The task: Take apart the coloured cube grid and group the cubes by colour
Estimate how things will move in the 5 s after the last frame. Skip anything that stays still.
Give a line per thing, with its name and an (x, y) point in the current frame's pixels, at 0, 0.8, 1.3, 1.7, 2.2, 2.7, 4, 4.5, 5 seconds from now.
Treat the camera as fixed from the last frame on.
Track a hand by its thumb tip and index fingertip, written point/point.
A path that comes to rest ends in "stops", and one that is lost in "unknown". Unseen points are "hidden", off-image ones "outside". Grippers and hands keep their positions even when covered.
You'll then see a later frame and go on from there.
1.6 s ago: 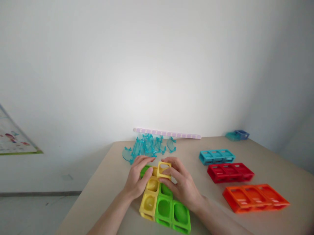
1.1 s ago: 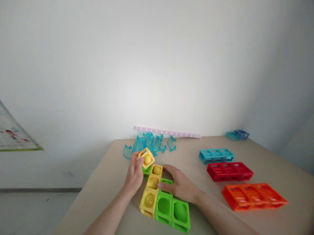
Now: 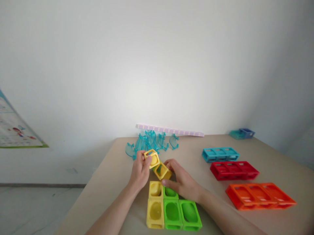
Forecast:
yellow cube: (152, 159) (150, 159) (156, 164) (156, 163) (154, 161) (153, 158) (151, 169) (130, 171) (100, 210)
yellow cube: (162, 172) (181, 158) (170, 158) (171, 151) (171, 154) (166, 157) (164, 171) (141, 164) (116, 198)
green cube: (150, 168) (150, 168) (165, 171) (167, 173) (175, 169) (170, 167) (170, 165) (181, 169) (181, 169)
left hand: (148, 155)/(148, 156) (147, 154)/(148, 156) (151, 156)/(155, 157) (151, 156)/(158, 159) (149, 154)/(157, 157) (151, 153)/(158, 155) (156, 163)/(157, 162) (133, 163)/(136, 161) (107, 198)/(109, 194)
right hand: (163, 181)/(167, 174) (175, 160)/(176, 166) (171, 167)/(167, 159) (172, 170)/(174, 149) (174, 169)/(171, 151) (171, 173)/(166, 156) (172, 173)/(167, 156) (179, 169)/(177, 156) outside

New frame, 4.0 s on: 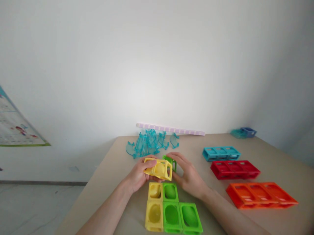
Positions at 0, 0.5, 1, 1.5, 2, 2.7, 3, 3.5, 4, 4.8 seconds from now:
yellow cube: (151, 167) (130, 169) (100, 208) (93, 220) (112, 196) (141, 157) (140, 158) (148, 165) (148, 179) (144, 176)
yellow cube: (164, 170) (142, 163) (116, 195) (114, 206) (128, 185) (152, 152) (152, 151) (157, 156) (151, 162) (146, 161)
yellow cube: (155, 191) (155, 191) (155, 191) (155, 191) (155, 191) (155, 189) (159, 169) (165, 168) (162, 169) (158, 164)
green cube: (170, 163) (181, 168) (181, 168) (181, 168) (181, 168) (181, 168) (181, 168) hidden hidden (181, 155)
green cube: (170, 192) (170, 192) (170, 192) (170, 192) (170, 192) (165, 189) (171, 172) (175, 171) (172, 169) (169, 165)
left hand: (156, 161)/(157, 160) (133, 161)/(136, 160) (107, 196)/(109, 192) (104, 209)/(106, 200) (121, 183)/(122, 179) (144, 151)/(145, 149) (145, 152)/(146, 149) (156, 167)/(151, 155) (158, 166)/(153, 153) (153, 161)/(153, 154)
right hand: (172, 171)/(167, 155) (179, 168)/(177, 154) outside outside (173, 206)/(168, 199) (154, 194)/(158, 191) (159, 175)/(163, 178) (164, 167)/(169, 162) (164, 172)/(156, 163) (162, 173)/(162, 159)

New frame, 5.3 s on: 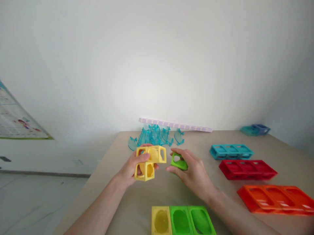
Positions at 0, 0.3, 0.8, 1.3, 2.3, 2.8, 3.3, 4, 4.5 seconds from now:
yellow cube: (145, 171) (144, 163) (145, 163) (145, 164) (155, 167) (152, 166) (157, 167) (155, 179) (158, 175)
yellow cube: (143, 154) (139, 149) (139, 149) (140, 149) (146, 152) (146, 151) (147, 153) (150, 161) (152, 159)
yellow cube: (158, 155) (152, 146) (152, 146) (153, 146) (158, 144) (158, 144) (159, 145) (166, 157) (168, 157)
yellow cube: (161, 221) (161, 221) (160, 221) (157, 212) (168, 158) (169, 159) (171, 157) (170, 176) (173, 174)
green cube: (187, 161) (186, 166) (183, 176) stops
green cube: (179, 162) (174, 170) (174, 189) stops
left hand: (150, 155)/(151, 149) (145, 147)/(148, 145) (146, 147)/(148, 146) (147, 148)/(149, 147) (154, 158)/(148, 140) (152, 155)/(152, 142) (157, 159)/(146, 140) (164, 170)/(150, 142) (165, 171)/(153, 144)
right hand: (167, 168)/(170, 152) (168, 174)/(166, 161) outside/(168, 219) outside/(161, 212) (174, 168)/(171, 163) (176, 170)/(174, 166) (175, 156)/(179, 164) (169, 167)/(168, 151) (169, 168)/(170, 153)

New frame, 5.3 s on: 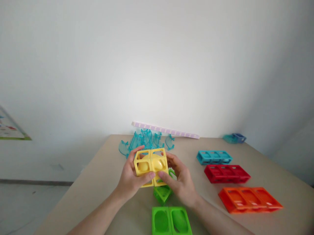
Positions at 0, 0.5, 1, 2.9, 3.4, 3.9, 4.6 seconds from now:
yellow cube: (147, 180) (149, 167) (201, 141) (205, 143) stops
yellow cube: (143, 163) (152, 157) (203, 134) (206, 137) stops
yellow cube: (158, 161) (168, 156) (214, 134) (216, 138) stops
yellow cube: (161, 178) (163, 168) (212, 142) (214, 145) stops
green cube: (171, 176) (171, 176) (171, 176) (171, 176) (171, 176) (170, 180) (167, 169)
green cube: (162, 193) (162, 193) (162, 193) (162, 193) (162, 193) (160, 190) (154, 169)
left hand: (153, 173)/(143, 148) (154, 170)/(147, 155) (154, 169)/(152, 154) unknown
right hand: (159, 171)/(161, 154) (164, 167)/(165, 143) (213, 137)/(209, 131) unknown

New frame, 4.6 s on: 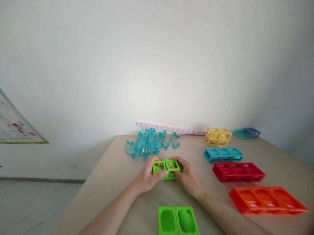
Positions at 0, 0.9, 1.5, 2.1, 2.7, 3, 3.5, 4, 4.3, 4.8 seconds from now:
green cube: (172, 168) (173, 168) (172, 175) (165, 164) (155, 153) (159, 155) (157, 164) (154, 164) (153, 165) (149, 159)
green cube: (159, 168) (157, 162) (159, 168) (153, 165) (145, 161) (151, 166) (158, 181) (154, 182) (153, 183) (155, 173)
green cube: (168, 221) (168, 221) (168, 221) (169, 221) (170, 168) (172, 165) (171, 164) (167, 166) (166, 167) (160, 154)
green cube: (187, 221) (187, 221) (187, 221) (184, 218) (184, 176) (184, 174) (184, 167) (182, 167) (180, 168) (172, 172)
left hand: (166, 170)/(163, 163) (163, 167)/(158, 160) (164, 175)/(160, 162) (160, 168)/(157, 160) (150, 153)/(147, 154) (153, 155)/(147, 161) (161, 166)/(160, 157) (162, 171)/(159, 159) (163, 172)/(158, 159) (157, 159)/(153, 154)
right hand: (171, 168)/(170, 162) (169, 172)/(169, 173) (179, 174)/(186, 190) outside/(164, 207) (174, 179)/(172, 169) (174, 175)/(172, 163) (177, 172)/(170, 163) (176, 173)/(178, 152) (173, 175)/(176, 159) (171, 179)/(171, 163)

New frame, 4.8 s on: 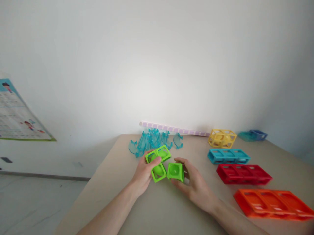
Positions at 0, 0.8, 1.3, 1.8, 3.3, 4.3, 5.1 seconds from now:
green cube: (152, 158) (155, 157) (170, 161) (156, 161) (190, 141) (188, 127) (193, 135)
green cube: (158, 172) (165, 168) (170, 176) (156, 176) (189, 149) (183, 136) (193, 143)
green cube: (163, 153) (165, 148) (182, 160) (170, 161) (197, 140) (197, 132) (203, 135)
green cube: (176, 172) (180, 165) (183, 177) (170, 177) (197, 148) (192, 141) (202, 143)
translucent teal curved track piece: (178, 141) (178, 141) (178, 141) (178, 141) (178, 141) (174, 148) (187, 147)
left hand: (161, 158)/(157, 153) (163, 161)/(158, 152) (173, 177)/(170, 155) (161, 159)/(158, 152) (167, 177)/(165, 154) (166, 177)/(167, 158) (166, 177)/(167, 159)
right hand: (174, 178)/(175, 162) (183, 173)/(177, 156) (185, 165)/(179, 154) (180, 181)/(171, 164) (201, 137)/(197, 138) (200, 136)/(191, 133) (205, 135)/(201, 130)

